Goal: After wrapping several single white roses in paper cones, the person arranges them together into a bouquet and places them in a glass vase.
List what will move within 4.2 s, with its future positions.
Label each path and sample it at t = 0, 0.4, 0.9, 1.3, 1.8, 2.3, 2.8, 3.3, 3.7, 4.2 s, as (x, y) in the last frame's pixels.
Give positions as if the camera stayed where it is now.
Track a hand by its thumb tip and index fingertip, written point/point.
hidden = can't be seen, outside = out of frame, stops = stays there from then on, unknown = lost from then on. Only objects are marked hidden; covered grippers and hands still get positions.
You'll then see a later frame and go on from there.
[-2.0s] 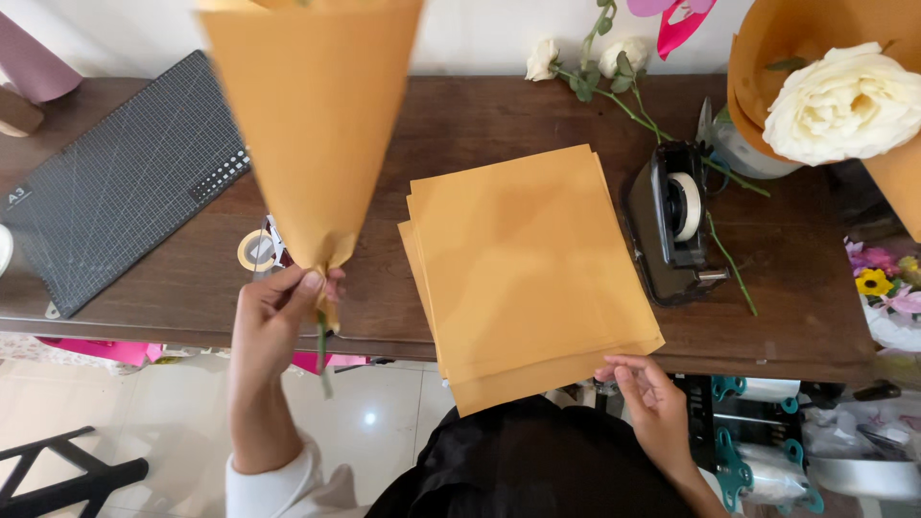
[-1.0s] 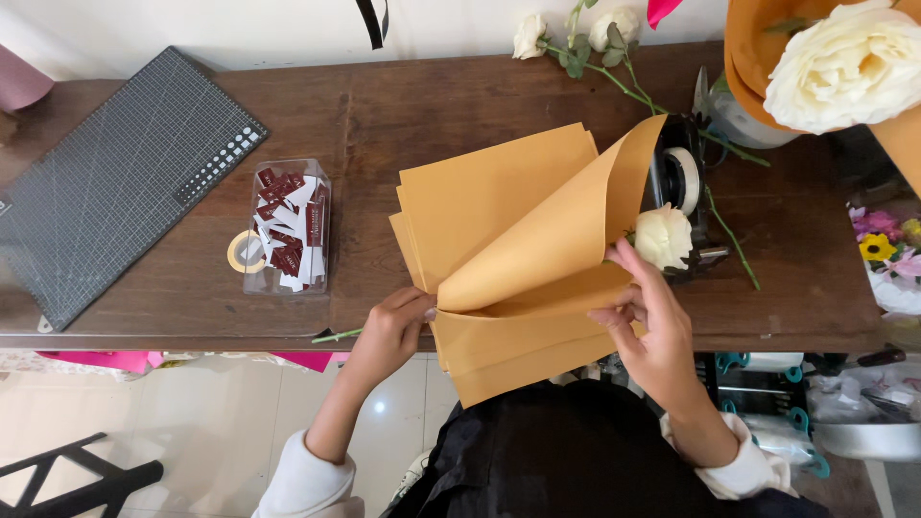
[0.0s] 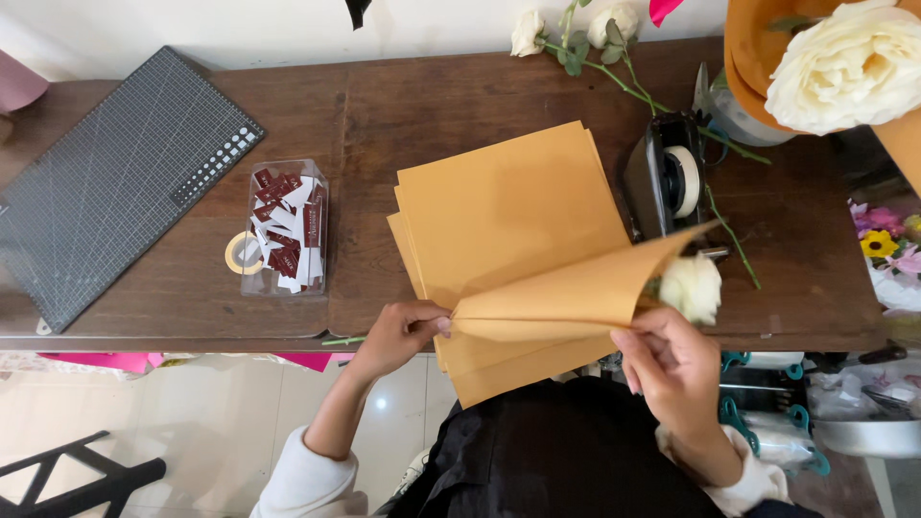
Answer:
white rose in orange paper cone: (573, 298) (644, 347) (800, 375) (807, 317) (849, 281) (875, 279) (813, 265) (886, 303) (903, 303) (911, 329)
strip of clear tape: hidden hidden hidden hidden (713, 288) (699, 324) hidden hidden hidden hidden
left hand: (448, 329)/(459, 334) (477, 359)/(482, 369) (602, 356)/(588, 369) (689, 325)/(697, 337) (691, 311)/(700, 314) (712, 306)/(706, 325) (691, 300)/(676, 309) (699, 314)/(698, 329) (706, 313)/(705, 326) (717, 336)/(712, 355)
right hand: (621, 341)/(620, 343) (704, 442)/(709, 448) (860, 434)/(872, 429) (873, 301)/(862, 291) (732, 316)/(723, 323) (705, 349)/(699, 352) (677, 301)/(679, 299) (682, 290)/(683, 284) (703, 296)/(714, 274) (692, 354)/(682, 286)

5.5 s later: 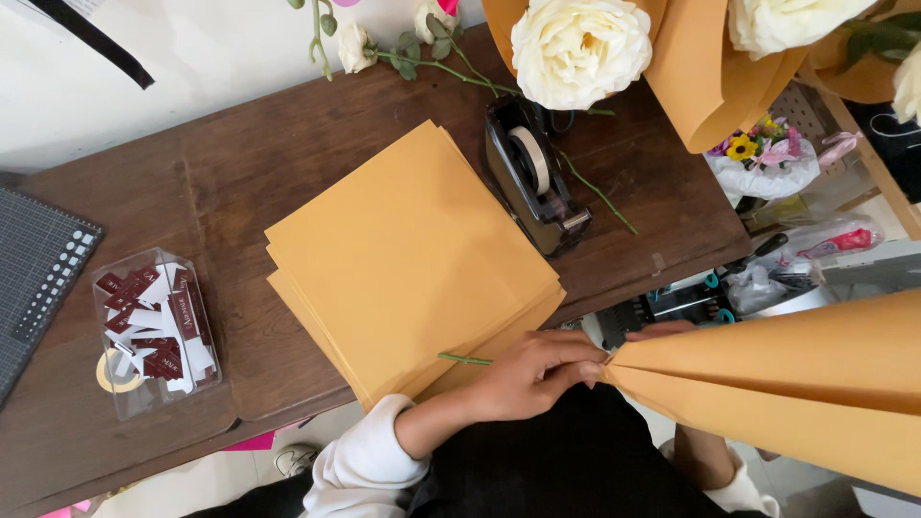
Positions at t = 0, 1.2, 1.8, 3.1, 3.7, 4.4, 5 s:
white rose in orange paper cone: (784, 381) (754, 248) (744, 261) (708, 272) (726, 283) (529, 164) (480, 102)
left hand: (600, 373)/(607, 379) (565, 327)/(576, 306) (564, 345)/(567, 315) (517, 339)/(517, 326) (526, 329)/(530, 317) (380, 379)/(421, 333) (418, 299)/(413, 284)
right hand: (656, 368)/(640, 341) (590, 345)/(584, 347) (565, 359)/(573, 341) (540, 318)/(539, 308) (546, 339)/(559, 356) (472, 336)/(503, 301) (439, 303)/(456, 301)

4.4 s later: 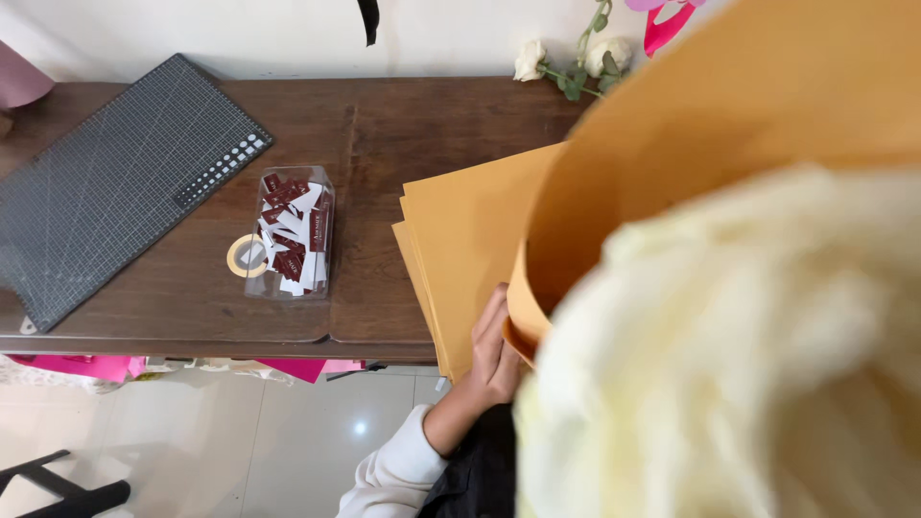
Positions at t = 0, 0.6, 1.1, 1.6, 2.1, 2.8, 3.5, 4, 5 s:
white rose in orange paper cone: (691, 201) (676, 134) (650, 123) (668, 143) (648, 86) (518, 265) stops
left hand: (503, 338)/(544, 314) (552, 284)/(556, 268) (556, 275)/(558, 259) (558, 277)/(560, 266) (549, 285)/(503, 222) (432, 300)/(428, 296) (472, 292)/(474, 291) (295, 265)/(298, 260) (298, 221)/(302, 201)
right hand: (558, 344)/(602, 321) (557, 298)/(572, 302) (568, 289)/(572, 283) (564, 291)/(578, 268) (610, 240)/(594, 236) (611, 310)/(613, 311) (618, 319)/(611, 305) (626, 325)/(628, 290) (607, 330)/(605, 298)

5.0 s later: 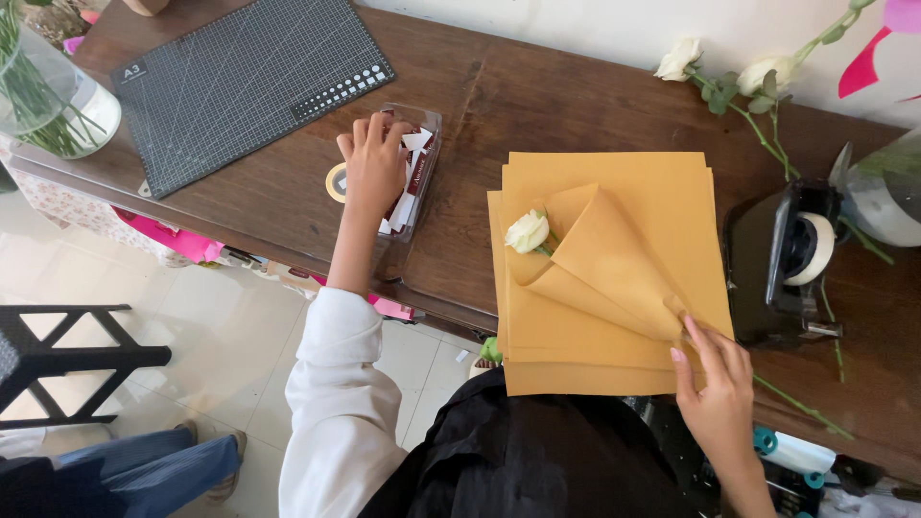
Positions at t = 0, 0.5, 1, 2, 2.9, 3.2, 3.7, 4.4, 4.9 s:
white rose in orange paper cone: (604, 270) (603, 266) (602, 268) (640, 262) stops
maroon label sticker: hidden hidden (449, 154) (622, 322) (616, 320) (617, 321) (644, 328) (605, 264) (614, 333)
left hand: (399, 161)/(409, 143) (394, 121)/(402, 116) (418, 163)/(424, 142) (617, 327)/(621, 328) (620, 330)/(616, 336) (626, 333)/(624, 327) (618, 334)/(620, 337) (567, 266)/(584, 252) (580, 319)/(598, 265)
right hand: (680, 359)/(689, 326) (679, 362)/(687, 330) (665, 336)/(676, 314) (628, 333)/(629, 327) (635, 331)/(628, 332) (636, 334)/(630, 333) (754, 372)/(749, 364) (608, 438)/(611, 451) (622, 358)/(633, 326)

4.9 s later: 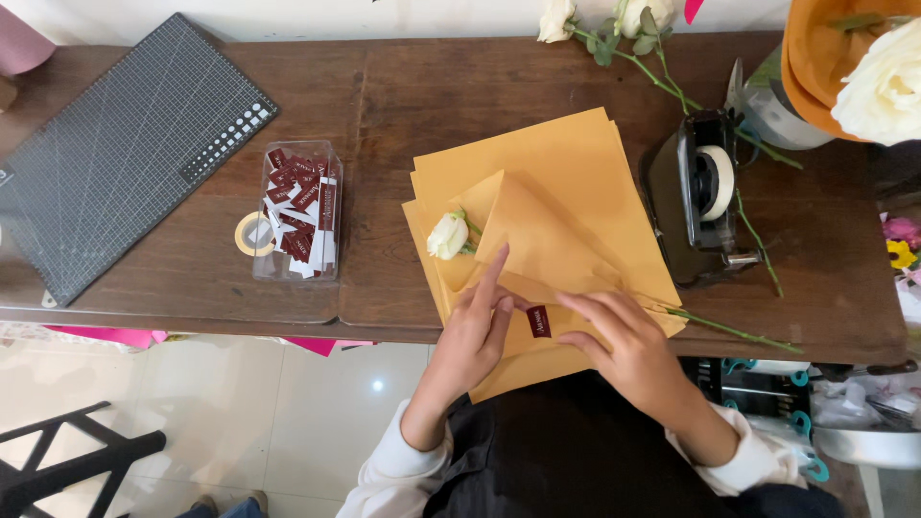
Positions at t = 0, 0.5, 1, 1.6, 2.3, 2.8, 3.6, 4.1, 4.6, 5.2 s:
white rose in orange paper cone: (540, 252) (540, 252) (529, 260) (528, 258) (533, 258) (541, 264) (626, 314) outside outside outside
maroon label sticker: (538, 321) (512, 259) (506, 234) (506, 230) (501, 247) (504, 240) (612, 311) hidden hidden hidden
bunch of paper-wrapped white roses: (861, 72) (861, 72) (861, 72) (861, 72) (861, 72) (861, 72) (861, 72) (861, 72) (861, 72) outside
left hand: (506, 313)/(508, 256) (461, 249)/(469, 221) (506, 246)/(498, 225) (509, 256)/(506, 235) (499, 276)/(504, 242) (473, 284)/(469, 261) (544, 313)/(551, 303) (776, 295)/(808, 274) outside outside
right hand: (557, 341)/(558, 307) (534, 254)/(536, 250) (524, 226)/(528, 223) (521, 224)/(527, 221) (493, 249)/(493, 232) (642, 297)/(642, 297) (702, 413)/(713, 409) outside outside outside

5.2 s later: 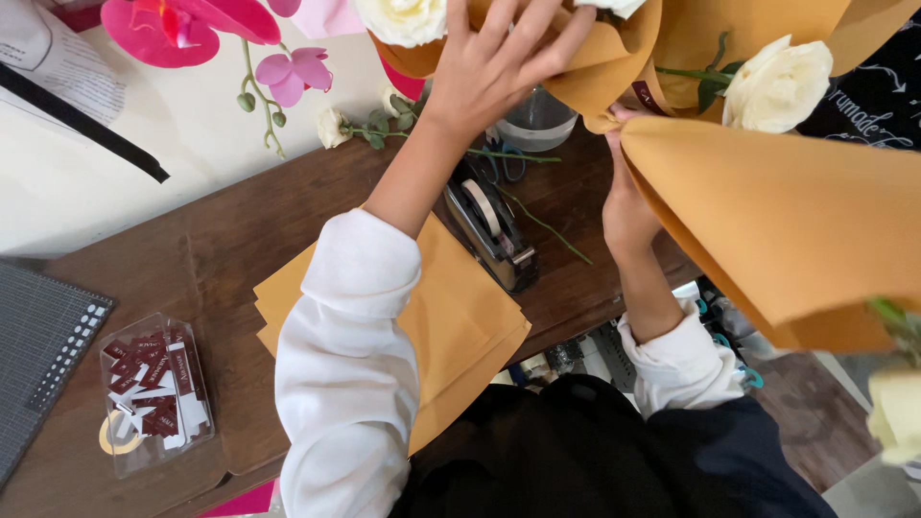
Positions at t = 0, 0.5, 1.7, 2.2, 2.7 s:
white rose in orange paper cone: (784, 223) (734, 94) (649, 32) (632, 38) (596, 49)
maroon label sticker: hidden hidden (580, 86) (565, 74) hidden
bunch of paper-wrapped white roses: (583, 43) (468, 36) hidden hidden (393, 60)
left hand: (546, 34)/(590, 15) (554, 92)/(563, 29) unknown
right hand: (610, 139)/(619, 127) (573, 92)/(627, 66) (529, 65)/(575, 26) (531, 57)/(569, 21) (601, 63)/(563, 30)

